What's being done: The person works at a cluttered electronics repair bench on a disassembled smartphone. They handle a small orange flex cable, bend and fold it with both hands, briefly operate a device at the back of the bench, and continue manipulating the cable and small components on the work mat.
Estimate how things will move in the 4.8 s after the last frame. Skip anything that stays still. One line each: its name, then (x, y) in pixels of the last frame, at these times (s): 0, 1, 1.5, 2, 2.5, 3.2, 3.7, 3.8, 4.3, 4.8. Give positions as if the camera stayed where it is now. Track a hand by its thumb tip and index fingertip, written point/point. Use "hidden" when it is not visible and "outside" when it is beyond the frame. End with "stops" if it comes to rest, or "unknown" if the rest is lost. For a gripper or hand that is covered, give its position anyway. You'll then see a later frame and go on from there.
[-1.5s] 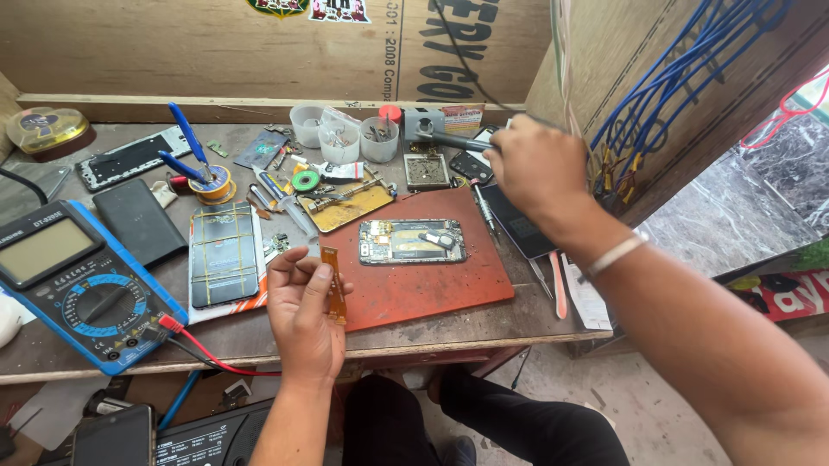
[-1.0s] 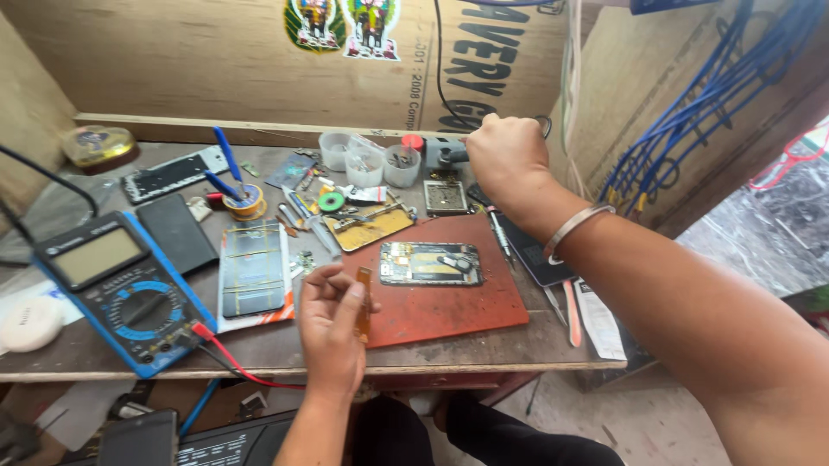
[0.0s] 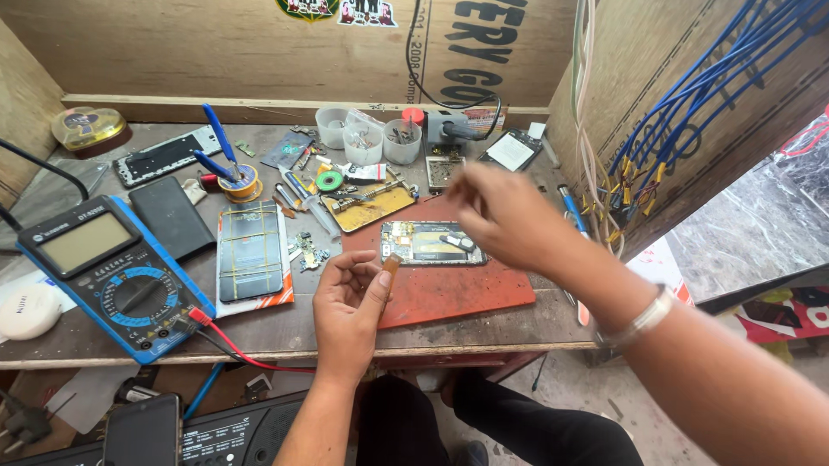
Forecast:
orange flex cable: (389, 269) (444, 289) (448, 292) (450, 279) (441, 312) (473, 315) (396, 310) stops
left hand: (386, 276)/(375, 257) (439, 287)/(429, 265) (439, 289)/(430, 268) (448, 293)/(452, 281) (450, 296)/(455, 269) (445, 290)/(456, 282) (386, 267)/(394, 253) stops
right hand: (469, 208)/(460, 199) (492, 279)/(495, 263) (483, 286)/(489, 275) (488, 288)/(490, 276) (492, 284)/(491, 271) (504, 273)/(492, 266) (471, 283)/(466, 290) (508, 262)/(496, 260) (502, 269)/(493, 269) (488, 236)/(474, 237)

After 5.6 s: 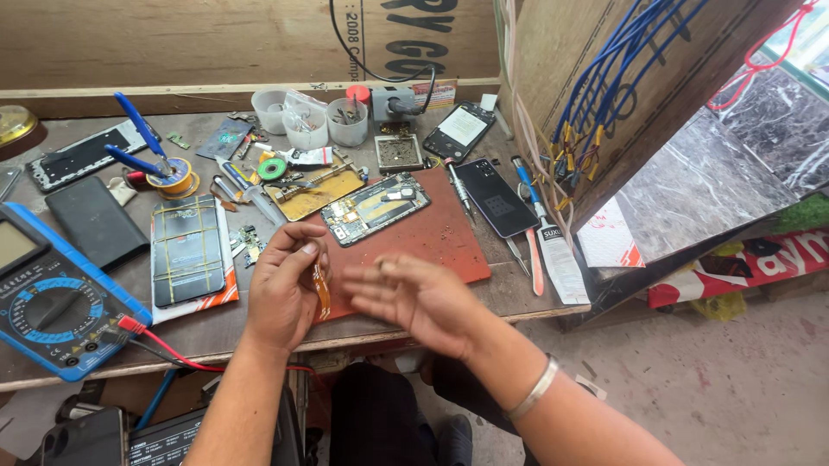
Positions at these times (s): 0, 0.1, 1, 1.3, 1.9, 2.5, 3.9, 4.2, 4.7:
orange flex cable: (321, 289) (325, 290) (326, 291) (326, 292) (320, 290) (320, 290) (405, 303) (415, 320) (403, 316)
left hand: (311, 246)/(317, 235) (312, 248)/(317, 237) (312, 250)/(319, 238) (313, 250)/(318, 238) (308, 247)/(314, 234) (308, 248)/(314, 235) (393, 278)/(380, 265) (397, 289)/(386, 278) (381, 285)/(374, 280)
right hand: (390, 263)/(385, 267) (402, 248)/(393, 250) (475, 233)/(465, 234) (468, 228)/(460, 230) (403, 237)/(394, 245) (401, 226)/(392, 226) (461, 270)/(456, 265) (469, 276)/(462, 267) (409, 286)/(407, 275)

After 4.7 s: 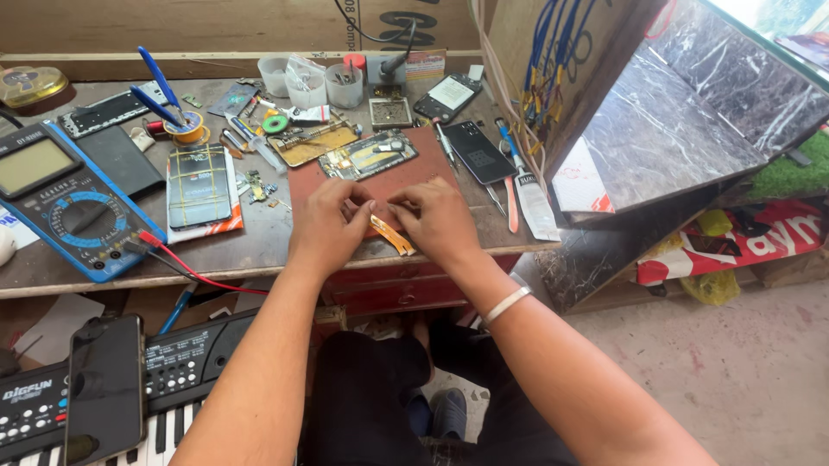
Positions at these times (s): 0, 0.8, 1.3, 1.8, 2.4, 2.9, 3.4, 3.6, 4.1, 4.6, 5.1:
right hand: (396, 208)/(394, 199) (444, 165)/(432, 157) (448, 168)/(428, 162) (436, 167)/(418, 160) (437, 168)/(409, 155) (438, 170)/(410, 157) (437, 174)/(418, 157) (442, 177)/(419, 163) (443, 175)/(427, 160) (440, 176)/(423, 158) (432, 175)/(416, 155)

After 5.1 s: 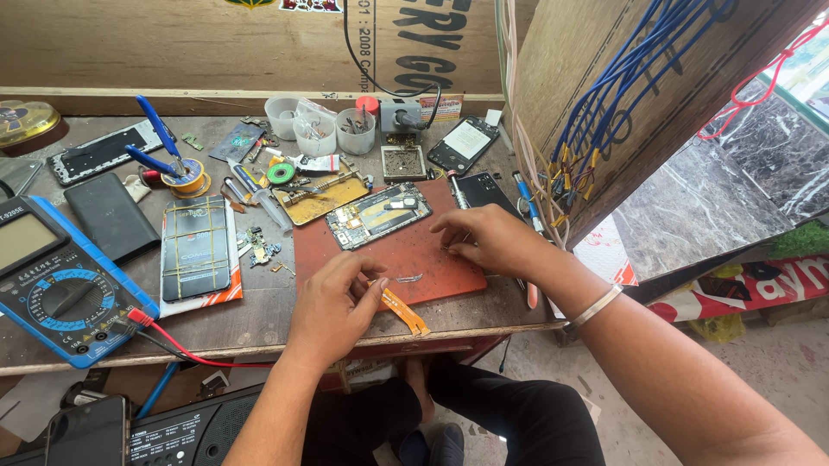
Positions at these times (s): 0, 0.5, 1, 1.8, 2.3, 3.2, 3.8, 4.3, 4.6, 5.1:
orange flex cable: (403, 311) (403, 312) (406, 311) (406, 310) (407, 309) (407, 311) (407, 309) (406, 308) (408, 314) (412, 325)
left hand: (384, 282)/(379, 271) (384, 283)/(379, 273) (384, 282)/(381, 273) (383, 280)/(380, 269) (384, 279)/(381, 268) (387, 281)/(384, 271) (388, 280)/(383, 271) (385, 279)/(382, 270) (412, 303)/(413, 266) (421, 318)/(425, 290)
right hand: (454, 252)/(437, 230) (447, 249)/(436, 239) (448, 254)/(455, 223) (463, 151)/(484, 122) (455, 149)/(469, 129) (455, 248)/(455, 228) (462, 153)/(474, 136) (456, 173)/(464, 157) (443, 294)/(441, 237) (431, 305)/(426, 251)

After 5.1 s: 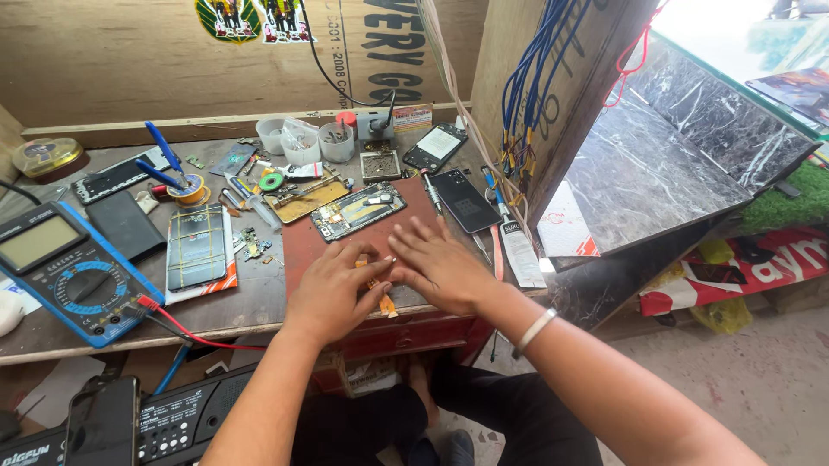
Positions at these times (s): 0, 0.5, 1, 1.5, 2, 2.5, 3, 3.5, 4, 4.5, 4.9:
orange flex cable: (383, 299) (385, 299) (383, 297) (379, 295) (380, 292) (376, 287) (390, 281) (387, 280) (384, 281) (386, 284) (398, 290)
short piece of solder wire: hidden hidden hidden hidden hidden hidden (395, 228) (399, 235) (396, 244) (398, 232) (411, 227)
left hand: (387, 287)/(390, 263) (387, 287)/(389, 265) (384, 284)/(388, 256) (384, 280)/(383, 256) (374, 273)/(379, 245) (355, 262)/(358, 234) (357, 262)/(342, 217) (371, 225)/(380, 197) (369, 243)/(365, 234) (384, 272)/(376, 251) (383, 275)/(375, 261)
right hand: (394, 274)/(393, 234) (393, 242)/(427, 205) (382, 277)/(390, 226) (411, 281)/(440, 226) (404, 261)/(393, 241) (378, 259)/(387, 255) (393, 233)/(392, 211) (406, 234)/(410, 229) (406, 247)/(400, 238) (403, 236)/(405, 232) (417, 232)/(419, 227)

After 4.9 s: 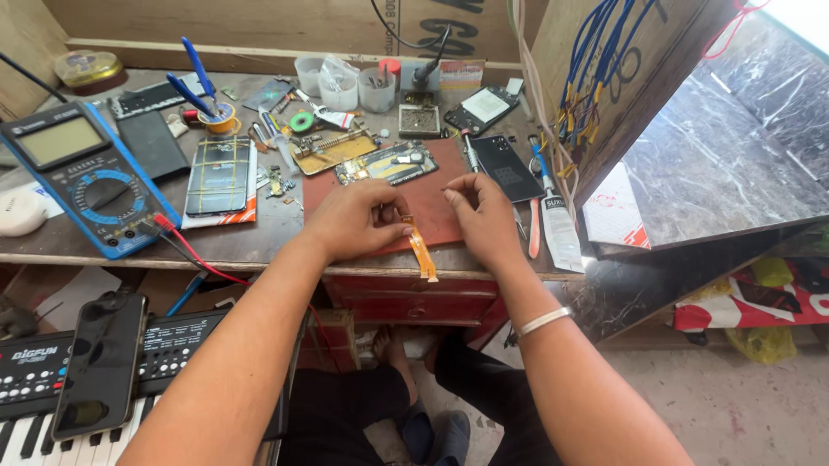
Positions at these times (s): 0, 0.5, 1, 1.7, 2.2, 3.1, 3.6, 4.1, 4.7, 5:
orange flex cable: (421, 252) (416, 266) (410, 263) (408, 261) hidden hidden (444, 424) hidden hidden hidden
short piece of solder wire: (444, 189) (449, 214) (445, 220) (446, 197) (443, 200) (438, 206) (433, 206) stops
right hand: (450, 193)/(453, 189) (456, 218)/(460, 212) (451, 223)/(455, 216) (452, 204)/(455, 199) (442, 206)/(445, 201) (439, 204)/(441, 200) (429, 200)/(433, 195) (431, 202)/(433, 198) stops

